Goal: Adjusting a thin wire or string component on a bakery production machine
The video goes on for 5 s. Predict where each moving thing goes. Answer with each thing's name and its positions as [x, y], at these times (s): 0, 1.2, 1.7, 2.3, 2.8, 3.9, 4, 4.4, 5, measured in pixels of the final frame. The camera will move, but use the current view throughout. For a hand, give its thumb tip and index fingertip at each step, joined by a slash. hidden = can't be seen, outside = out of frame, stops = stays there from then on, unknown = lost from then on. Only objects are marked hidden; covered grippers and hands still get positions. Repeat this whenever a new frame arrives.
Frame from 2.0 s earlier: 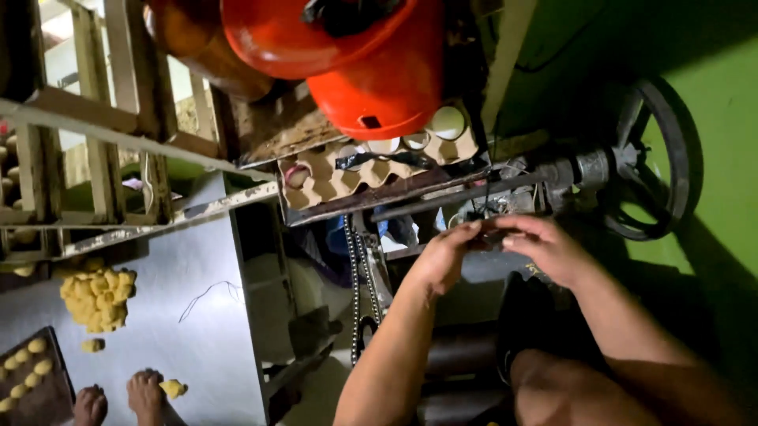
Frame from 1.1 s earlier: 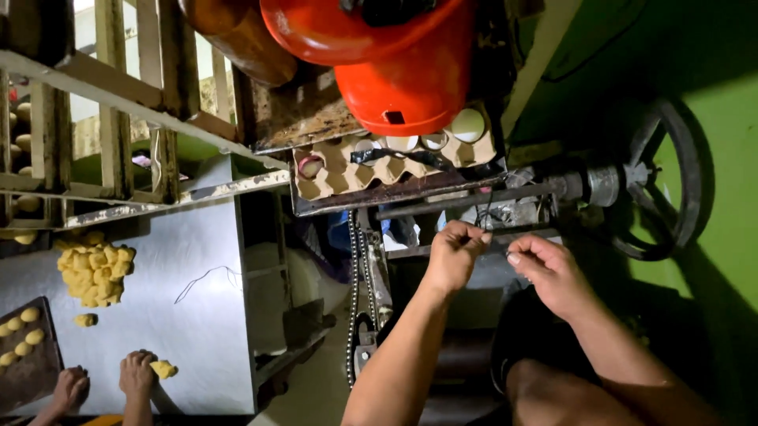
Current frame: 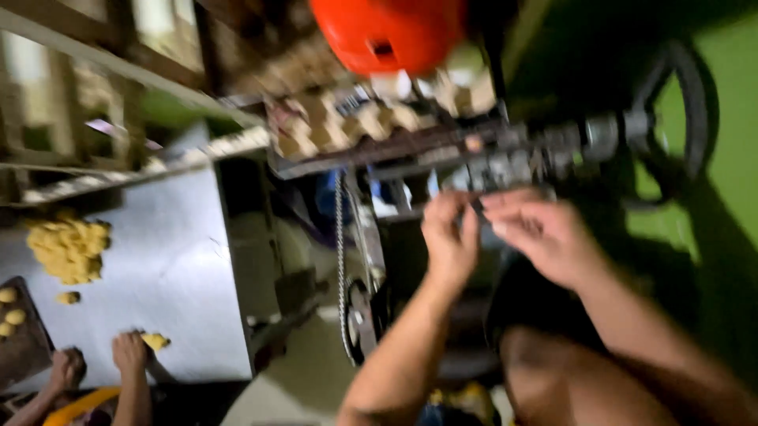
thin black wire: [476, 205] [502, 184] [512, 184] [516, 199] [498, 184] [506, 190] [505, 193] [503, 189] [502, 179]
left hand: [470, 207]/[471, 204] [493, 194]/[503, 199] [504, 204]/[501, 197] [508, 201]/[509, 196] [497, 203]/[488, 208] [494, 205]/[497, 204] [501, 208]/[496, 201] [494, 199]/[495, 187] [492, 193]/[485, 204]
right hand: [493, 223]/[490, 214] [510, 187]/[506, 183] [524, 204]/[519, 198] [531, 216]/[534, 213] [499, 181]/[496, 181] [511, 193]/[512, 190] [514, 195]/[514, 192] [509, 199]/[513, 203] [517, 166]/[499, 173]

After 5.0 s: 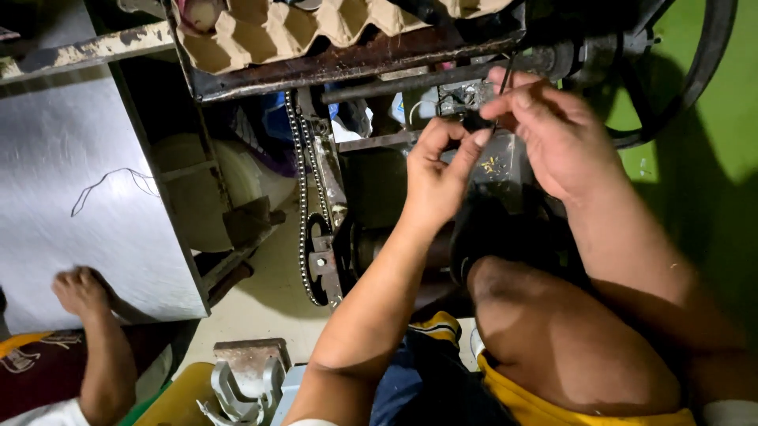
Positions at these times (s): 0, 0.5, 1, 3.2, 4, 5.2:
thin black wire: [494, 118] [475, 121] [495, 113] hidden [513, 101] [501, 110]
left hand: [480, 135]/[470, 149] [468, 135]/[468, 142] [484, 123]/[486, 130] [487, 113]/[479, 111] [506, 105]/[498, 113] [495, 126]/[489, 127]
right hand: [514, 103]/[491, 110] [488, 127]/[471, 104] [501, 125]/[502, 119] [553, 105]/[549, 103] [518, 97]/[522, 92] [510, 114]/[521, 105]

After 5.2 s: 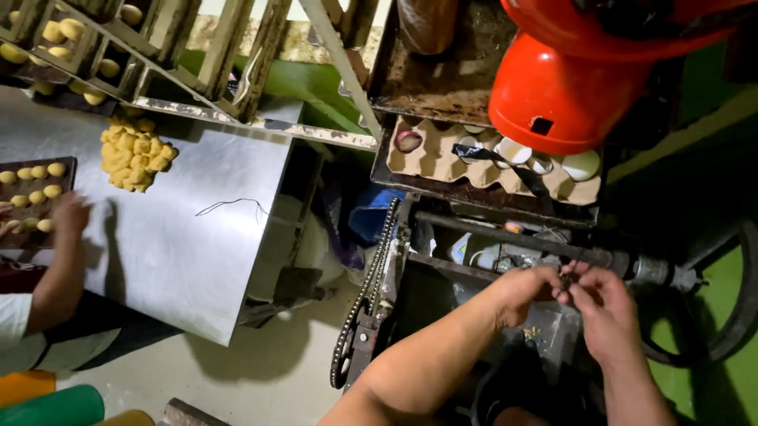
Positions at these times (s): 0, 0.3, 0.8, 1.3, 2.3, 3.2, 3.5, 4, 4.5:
thin black wire: [566, 280] [576, 281] [574, 281] [575, 280] [578, 277] [574, 271] [574, 268] [558, 272] [553, 271]
left hand: [560, 290]/[554, 289] [571, 292]/[570, 300] [586, 276]/[577, 299] [582, 273]/[577, 275] [570, 299]/[571, 284] [562, 282]/[564, 278] [561, 280]/[563, 281] [551, 281]/[553, 278] [549, 279]/[549, 277]
right hand: [572, 288]/[584, 284] [583, 296]/[583, 279] [587, 287]/[580, 272] [601, 263]/[582, 250] [586, 292]/[582, 292] [601, 288]/[600, 282] [584, 285]/[577, 267] [570, 272]/[565, 272] [561, 271]/[563, 265]

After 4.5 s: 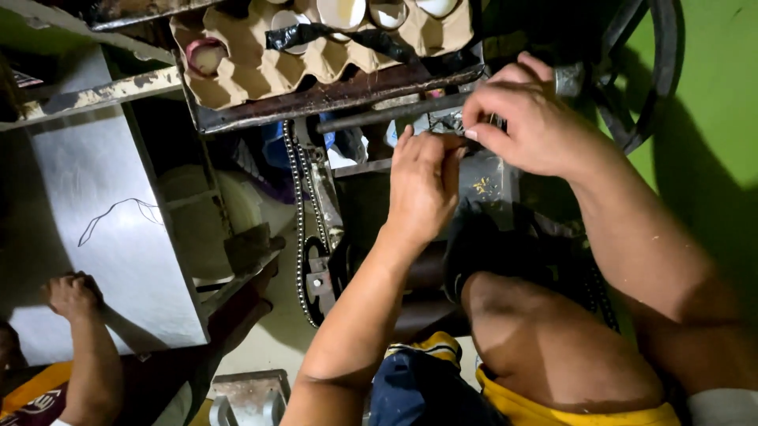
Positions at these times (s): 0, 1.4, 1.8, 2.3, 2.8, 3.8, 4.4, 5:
thin black wire: [463, 136] [467, 139] [468, 138] [460, 147] [467, 133] [470, 114] [469, 130] [470, 134]
strip of black electrical tape: [339, 35] [339, 35] [339, 35] [332, 21] outside [492, 131] [610, 98] [527, 129]
left hand: [460, 150]/[459, 147] [465, 151]/[461, 149] [465, 162]/[460, 159] [453, 170]/[458, 163] [448, 170]/[433, 140] [468, 145]/[463, 146] [457, 149]/[464, 146] [466, 158]/[473, 161]
right hand: [472, 131]/[472, 123] [474, 140]/[477, 142] [481, 111]/[484, 119] [374, 50]/[384, 34] [466, 55]/[483, 43] [615, 72]/[599, 54] [619, 111]/[621, 105] [526, 151]/[536, 138]

